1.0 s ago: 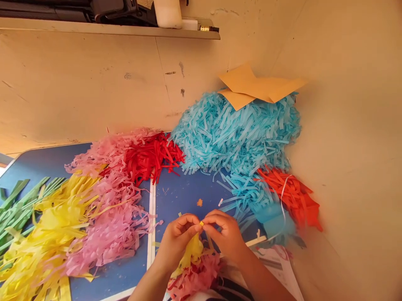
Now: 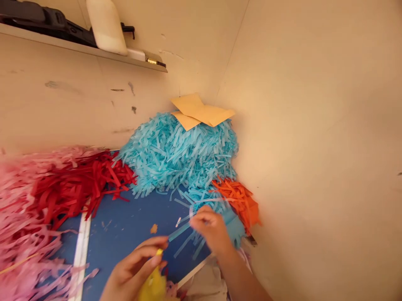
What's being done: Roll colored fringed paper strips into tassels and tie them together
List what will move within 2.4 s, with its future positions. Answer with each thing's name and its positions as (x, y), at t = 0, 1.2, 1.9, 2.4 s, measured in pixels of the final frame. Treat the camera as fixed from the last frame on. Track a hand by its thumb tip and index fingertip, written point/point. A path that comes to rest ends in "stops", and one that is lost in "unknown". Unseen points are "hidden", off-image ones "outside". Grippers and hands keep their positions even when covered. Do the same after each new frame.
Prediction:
yellow paper tassel: (154, 283) outside outside outside
white string: (191, 214) (101, 294) outside (121, 293)
left hand: (159, 260)/(158, 261) (120, 280)/(123, 275) (120, 286)/(122, 280) (127, 281)/(123, 277)
right hand: (195, 218)/(193, 222) (143, 274)/(138, 286) (148, 264)/(146, 277) (147, 265)/(147, 276)

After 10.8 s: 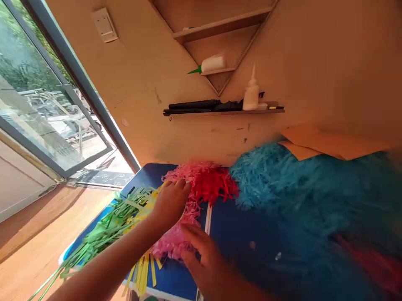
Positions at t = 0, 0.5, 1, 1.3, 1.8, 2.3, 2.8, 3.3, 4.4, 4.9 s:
green fringed paper tassel: (129, 209) (206, 207) (222, 217) (248, 242) (248, 242) (253, 245) (251, 246) (253, 246) (259, 245) (253, 241)
left hand: (180, 191)/(185, 192) (188, 202)/(196, 200) (201, 224)/(219, 213) (237, 248)/(248, 242) (232, 248)/(242, 249) (244, 244)/(245, 248) (241, 240)/(238, 244) (245, 237)/(239, 244) (250, 255)/(250, 251) (244, 243)/(247, 245)
right hand: (188, 252)/(183, 226) (189, 218)/(192, 198) unknown

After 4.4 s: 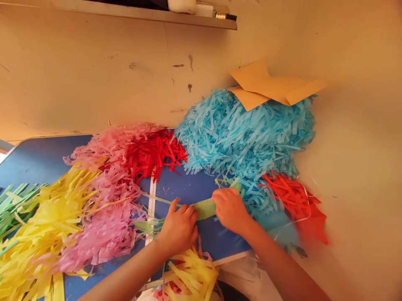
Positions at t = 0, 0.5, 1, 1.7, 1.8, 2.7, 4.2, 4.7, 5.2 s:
green fringed paper tassel: (204, 209) (199, 207) (199, 205) (199, 205) (200, 205) (198, 206) (196, 206) stops
left hand: (196, 221)/(196, 217) (189, 214)/(193, 214) (189, 210)/(192, 212) (189, 204)/(187, 210) (189, 204)/(189, 205) (188, 209)/(190, 212) (194, 206)/(194, 208) (183, 208)/(187, 210) (185, 205)/(183, 208)
right hand: (218, 204)/(212, 201) (216, 213)/(207, 208) (210, 204)/(209, 206) (209, 198)/(213, 201) (211, 197)/(212, 196) (206, 205)/(207, 206) (200, 202)/(203, 205) (204, 203)/(205, 206) (207, 202)/(209, 205)

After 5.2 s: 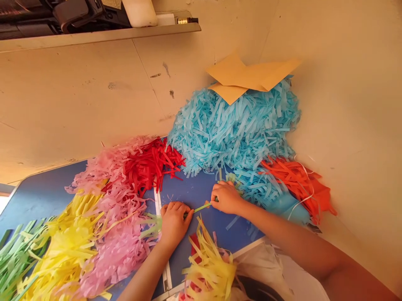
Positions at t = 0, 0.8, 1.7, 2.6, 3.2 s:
green fringed paper tassel: (201, 208) (193, 226) (169, 252) (195, 266) (197, 251)
left hand: (191, 209)/(191, 212) (189, 227)/(196, 227) (154, 230)/(160, 231) (205, 226)/(209, 228) (213, 237)/(212, 234)
right hand: (212, 201)/(215, 204) (197, 222)/(197, 227) (205, 180)/(200, 181) (213, 226)/(212, 221) (220, 234)/(218, 232)

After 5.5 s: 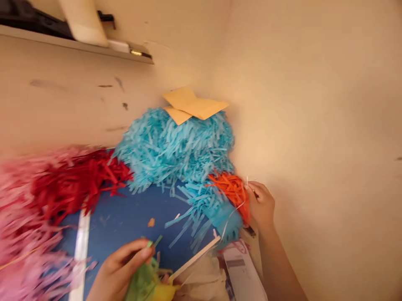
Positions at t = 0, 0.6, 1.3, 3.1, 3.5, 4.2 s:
green fringed paper tassel: (143, 278) outside outside hidden hidden hidden
white string: (242, 203) (141, 268) (148, 267) (214, 201) stops
left hand: (151, 248)/(151, 245) (131, 266)/(135, 261) (141, 274)/(140, 270) unknown
right hand: (243, 189)/(238, 190) (146, 270)/(145, 291) (153, 267)/(163, 280) (250, 200)/(245, 201) (252, 202)/(248, 204) (242, 194)/(245, 193)

